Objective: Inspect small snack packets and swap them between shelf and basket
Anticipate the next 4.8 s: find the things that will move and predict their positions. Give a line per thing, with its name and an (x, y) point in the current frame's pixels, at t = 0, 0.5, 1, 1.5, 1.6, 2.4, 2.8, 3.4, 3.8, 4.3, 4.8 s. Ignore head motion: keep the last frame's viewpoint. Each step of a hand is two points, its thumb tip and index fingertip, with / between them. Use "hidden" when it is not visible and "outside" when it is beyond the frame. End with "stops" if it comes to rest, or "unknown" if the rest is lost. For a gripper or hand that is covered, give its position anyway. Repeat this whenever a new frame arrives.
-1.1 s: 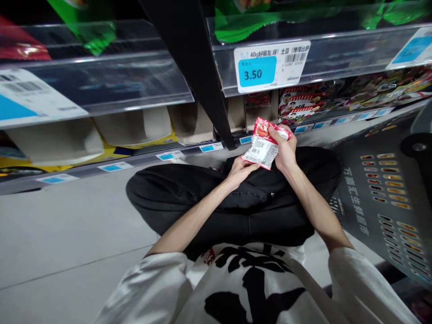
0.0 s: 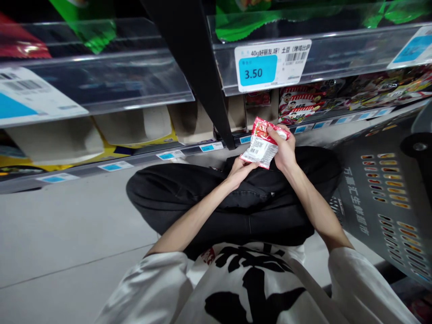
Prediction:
red and white QQ candy packet: (264, 143) (262, 143) (261, 144) (261, 145) (261, 145) (259, 142) (260, 143) (262, 142) (255, 142) (250, 152) (271, 136)
left hand: (261, 163)/(260, 157) (259, 164)/(257, 160) (257, 166)/(251, 167) (256, 167)/(252, 168) (257, 166)/(253, 168) (257, 166)/(265, 165) (261, 174)/(267, 171) (259, 168)/(269, 170) (258, 160)/(260, 160) (249, 155)/(250, 143) (266, 127)/(268, 129)
right hand: (269, 127)/(275, 129) (271, 132)/(273, 130) (269, 133)/(272, 132) (269, 133)/(271, 133) (269, 132)/(271, 132) (272, 123)/(255, 129) (270, 123)/(257, 130) (272, 126)/(264, 132) (260, 131)/(254, 140) (259, 155)/(253, 150) (281, 136)/(276, 136)

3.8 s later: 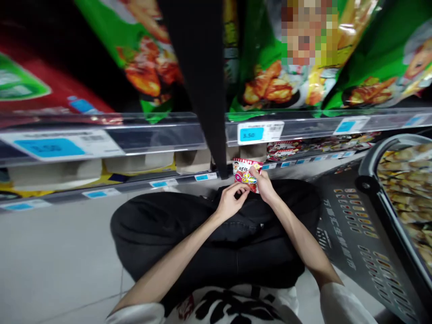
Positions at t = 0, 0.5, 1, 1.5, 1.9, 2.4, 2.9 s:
red and white QQ candy packet: (246, 175) (242, 183) (261, 171) (254, 138) (250, 139) (250, 137) (252, 134)
left hand: (248, 190)/(250, 190) (241, 186)/(242, 175) (256, 164)/(258, 164) (249, 136)/(254, 129) (251, 132)/(253, 123) (252, 151)/(256, 139) (254, 147)/(259, 136)
right hand: (251, 165)/(246, 173) (250, 186)/(245, 181) (268, 171)/(265, 170) (264, 181)/(265, 175) (260, 190)/(259, 183) (257, 181)/(253, 172) (253, 182)/(248, 179)

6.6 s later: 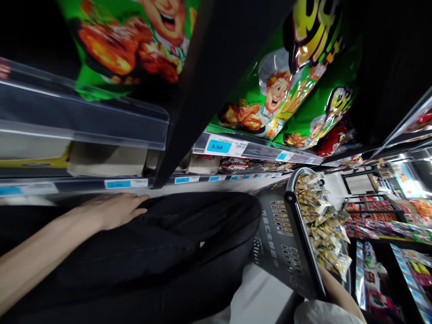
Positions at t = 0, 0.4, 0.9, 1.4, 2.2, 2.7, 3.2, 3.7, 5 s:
red and white QQ candy packet: hidden hidden hidden hidden (327, 221) (248, 244) (214, 244) (187, 214) (179, 202)
left hand: (144, 204)/(147, 198) (142, 203)/(146, 197) (144, 203)/(148, 197) (147, 204)/(152, 196) (144, 203)/(150, 197) (166, 210)/(170, 206) (184, 256)/(206, 215) (186, 237)/(200, 207) (180, 198)/(183, 196)

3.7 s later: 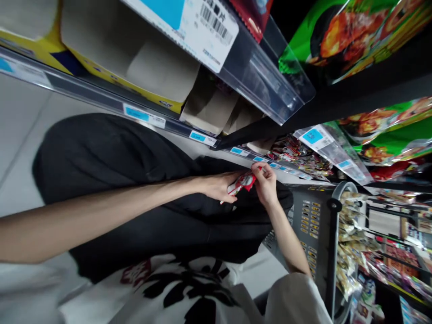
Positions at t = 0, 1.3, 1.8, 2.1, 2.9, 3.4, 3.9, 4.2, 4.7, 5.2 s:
red and white QQ candy packet: (243, 183) (239, 171) (236, 169) (234, 171) (233, 171) (235, 171) (232, 170) (232, 169) (242, 164) (249, 164)
left hand: (235, 199)/(250, 181) (241, 168)/(238, 166) (240, 163)/(233, 163) (241, 165)/(232, 161) (239, 166)/(232, 163) (240, 165)/(232, 162) (240, 159)/(231, 159) (240, 162)/(234, 160) (237, 180)/(238, 161) (241, 180)/(244, 159)
right hand: (253, 166)/(254, 168) (251, 157)/(246, 162) (249, 157)/(245, 160) (243, 159)/(243, 161) (241, 166)/(240, 164) (243, 167)/(242, 162) (240, 164)/(239, 158) (241, 158)/(242, 155) (250, 149)/(250, 148) (269, 150)/(258, 146)

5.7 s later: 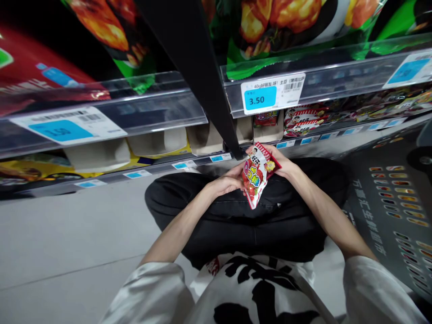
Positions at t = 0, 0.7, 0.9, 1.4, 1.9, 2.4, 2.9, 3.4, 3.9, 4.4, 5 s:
red and white QQ candy packet: (257, 174) (255, 151) stops
left hand: (244, 188)/(257, 165) (256, 170)/(260, 168) (255, 171)/(258, 170) (257, 171)/(259, 169) (256, 173)/(259, 171) (256, 173)/(258, 171) (256, 175)/(258, 175) (257, 175)/(258, 174) (255, 174)/(256, 179) (254, 174)/(253, 181) (256, 173)/(253, 176)
right hand: (255, 166)/(250, 154) (260, 137)/(261, 138) (261, 137)/(261, 143) (265, 136)/(263, 144) (263, 136)/(262, 143) (263, 136)/(261, 143) (263, 136)/(261, 143) (263, 136)/(262, 141) (264, 135)/(262, 141) (259, 139)/(258, 140) (259, 140)/(262, 137)

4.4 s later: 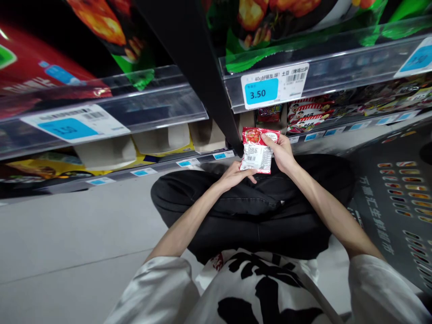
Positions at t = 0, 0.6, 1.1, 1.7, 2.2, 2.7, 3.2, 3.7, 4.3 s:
red and white QQ candy packet: (259, 150) (259, 151) (258, 151) (262, 149) (259, 145) (259, 148) (260, 152) (256, 149) (290, 131)
left hand: (257, 171)/(256, 178) (259, 170)/(256, 173) (258, 171)/(255, 165) (257, 170)/(250, 143) (250, 161)/(254, 150) (249, 156)/(255, 181) (253, 164)/(256, 186) (251, 164)/(251, 153) (274, 125)/(265, 122)
right hand: (262, 135)/(261, 137) (261, 137)/(264, 134) (264, 133)/(266, 135) (271, 133)/(273, 132) (285, 121)/(268, 128) (270, 128)/(271, 135) (268, 130)/(270, 135) (262, 149)/(260, 152) (290, 155)/(275, 154)

